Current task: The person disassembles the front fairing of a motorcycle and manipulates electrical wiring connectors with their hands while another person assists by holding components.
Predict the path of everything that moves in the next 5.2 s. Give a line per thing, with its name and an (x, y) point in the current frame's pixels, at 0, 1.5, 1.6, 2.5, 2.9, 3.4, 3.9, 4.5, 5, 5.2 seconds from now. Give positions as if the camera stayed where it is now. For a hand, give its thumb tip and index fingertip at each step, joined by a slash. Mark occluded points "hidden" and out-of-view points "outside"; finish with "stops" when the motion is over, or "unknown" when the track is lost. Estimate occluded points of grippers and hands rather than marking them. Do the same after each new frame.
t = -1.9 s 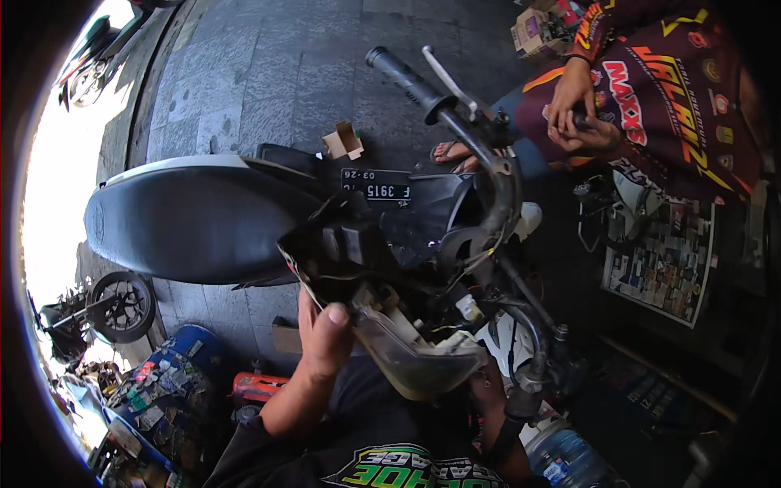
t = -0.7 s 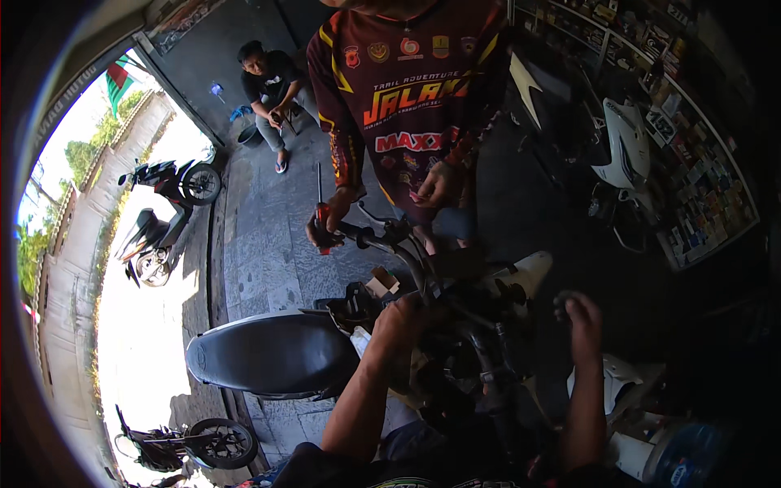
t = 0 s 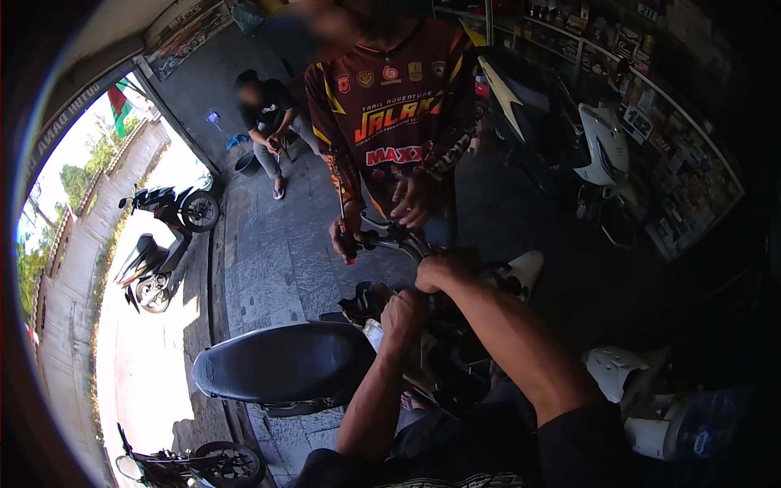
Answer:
headlight fairing assembly: (388, 338) (388, 338) (387, 339) (389, 341) (393, 341) (385, 331) (379, 336) (382, 330) (390, 318) (401, 302)
left hand: (424, 293)/(416, 306) (428, 293)/(423, 294) (427, 292)/(423, 292) (438, 305)/(428, 307) (451, 315)/(444, 306) (443, 313)/(439, 305) (452, 310)/(452, 306) (450, 312)/(450, 306) (452, 310)/(452, 304) (463, 303)/(461, 295)
right hand: (425, 280)/(430, 279) (419, 268)/(423, 274) (417, 267)/(419, 275) (428, 234)/(445, 233) (508, 312)/(500, 310) (486, 327)/(476, 323) (520, 315)/(508, 324) (500, 324)/(498, 331) (497, 320)/(491, 330) (495, 321)/(485, 329)

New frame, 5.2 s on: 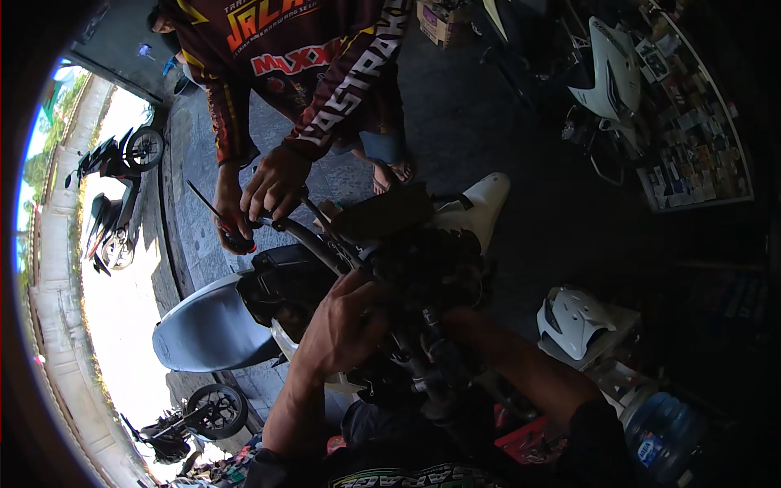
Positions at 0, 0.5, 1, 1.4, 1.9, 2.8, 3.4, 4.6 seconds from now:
headlight fairing assembly: (299, 320) (301, 323) (295, 313) (299, 300) (282, 317) (304, 317) (317, 316) hidden
left hand: (385, 318)/(386, 299) (402, 311)/(393, 306) (364, 286)/(363, 298) (354, 299)/(344, 303) (328, 308)/(320, 326) (331, 319)/(329, 334) (330, 309)/(331, 317) (355, 326)/(335, 310)
right hand: (434, 327)/(420, 336) (420, 323)/(409, 325) (437, 293)/(431, 272) (421, 307)/(416, 286) (416, 309)/(411, 284) (449, 314)/(445, 288) (455, 331)/(462, 295) (489, 281)/(483, 282)

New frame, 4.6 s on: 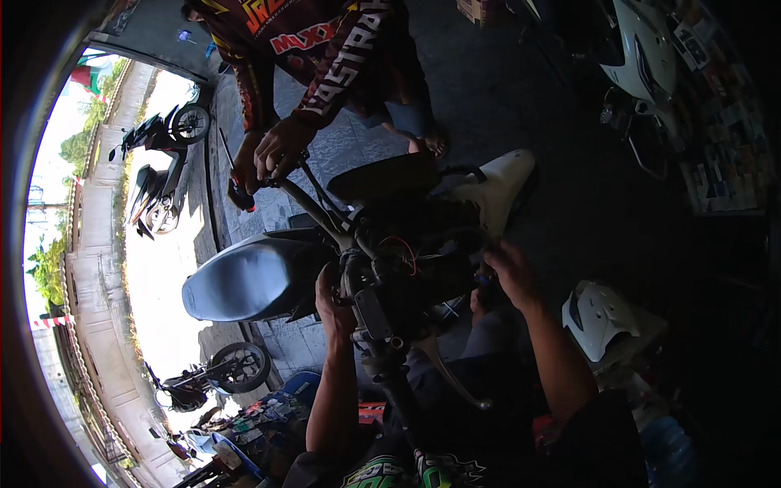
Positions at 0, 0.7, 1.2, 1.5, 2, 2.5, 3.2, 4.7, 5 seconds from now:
thin red wire: (404, 246) (404, 246) (404, 246) (420, 245) (405, 259) (406, 268) (399, 273) (402, 261) (395, 268)
left hand: (353, 283)/(336, 266) (422, 321)/(409, 306) (436, 293)/(429, 272) (445, 288)/(449, 268) (438, 302)/(441, 286) (434, 308)/(436, 287) (440, 319)/(443, 297) (431, 306)/(433, 299) (425, 319)/(429, 307)
right hand: (489, 253)/(484, 254) (428, 287)/(429, 267) (459, 285)/(461, 276) (466, 286)/(468, 269) (456, 296)/(449, 273) (458, 302)/(450, 277) (456, 303)/(446, 296) (449, 319)/(450, 304) (445, 321)/(445, 305)

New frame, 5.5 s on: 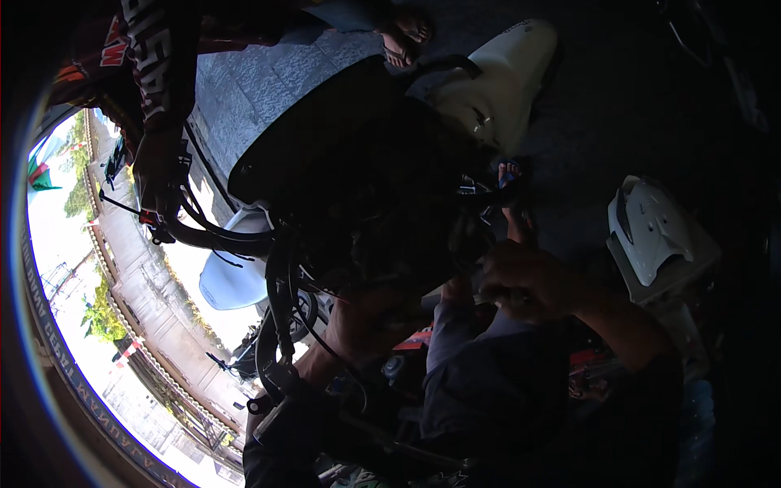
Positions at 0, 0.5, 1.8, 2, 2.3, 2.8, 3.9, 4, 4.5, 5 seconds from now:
thin red wire: hidden hidden (360, 296) (373, 285) (414, 262) (388, 258) (387, 233) (387, 229) (392, 191) (379, 192)
left hand: (415, 333)/(416, 305) (399, 326)/(404, 294) (409, 314)/(422, 300) (442, 307)/(451, 290) (482, 290)/(477, 270) (459, 259)/(475, 251) (478, 246)/(478, 233) (477, 244)/(478, 232) (483, 218)/(489, 212) (463, 204)/(469, 199)
right hand: (502, 311)/(498, 299) (452, 304)/(446, 261) (499, 264)/(498, 238) (492, 266)/(495, 232) (485, 255)/(491, 226) (509, 244)/(503, 237) (568, 277)/(564, 261) (577, 297)/(573, 279) outside outside

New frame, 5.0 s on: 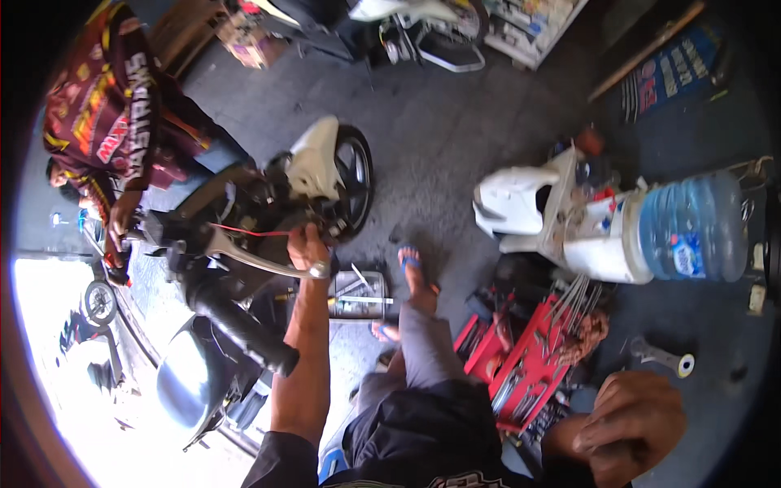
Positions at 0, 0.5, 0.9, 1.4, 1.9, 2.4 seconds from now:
thin red wire: (253, 232) (250, 244) (254, 253) (253, 256) (251, 256) (259, 250)
left hand: (308, 222)/(313, 222) (314, 230)/(317, 230) (312, 241)/(320, 237) (318, 239)/(321, 238) (320, 240)/(315, 240) (326, 241)/(314, 239)
right hand: (566, 443)/(569, 426) (501, 223)/(498, 221) (499, 176)/(497, 178) (454, 160)/(452, 161) (502, 117)/(494, 125) (329, 221)/(319, 217)

